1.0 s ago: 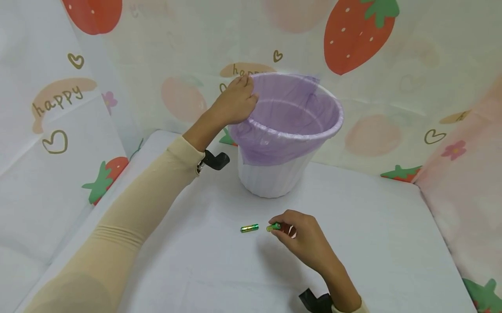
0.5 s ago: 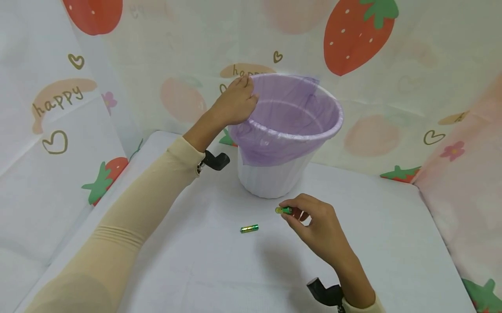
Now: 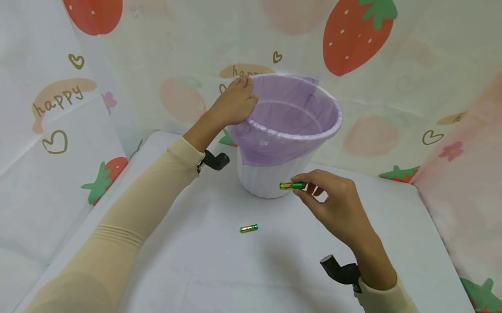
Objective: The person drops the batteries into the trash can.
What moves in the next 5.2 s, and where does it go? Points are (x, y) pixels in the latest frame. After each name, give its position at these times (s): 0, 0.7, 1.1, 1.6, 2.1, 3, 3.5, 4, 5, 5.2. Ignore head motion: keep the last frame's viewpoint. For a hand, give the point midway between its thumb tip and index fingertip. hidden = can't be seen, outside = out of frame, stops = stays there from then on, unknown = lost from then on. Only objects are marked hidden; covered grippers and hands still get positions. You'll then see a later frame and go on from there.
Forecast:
green and gold battery: (292, 185) (298, 142) (297, 128) (299, 113) hidden hidden hidden hidden hidden hidden
right hand: (288, 188) (292, 147) (292, 131) (293, 116) (292, 114) (272, 171) (255, 205) (248, 222) (249, 224) (251, 228)

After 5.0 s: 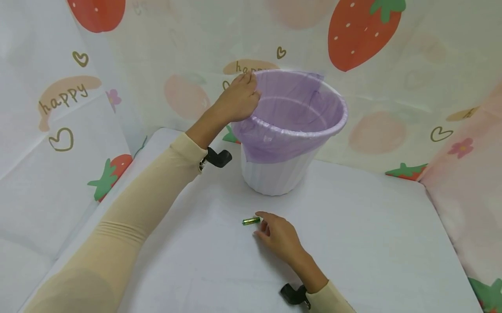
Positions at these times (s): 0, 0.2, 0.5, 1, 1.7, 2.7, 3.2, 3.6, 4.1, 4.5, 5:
green and gold battery: (251, 221) (251, 226) (251, 226) (256, 229) (262, 232) (288, 194) (299, 165) (311, 132) (310, 114) (304, 115) hidden
right hand: (252, 221) (254, 225) (248, 223) (250, 232) (255, 226) (279, 194) (288, 166) (299, 136) (300, 119) (296, 121) (296, 123)

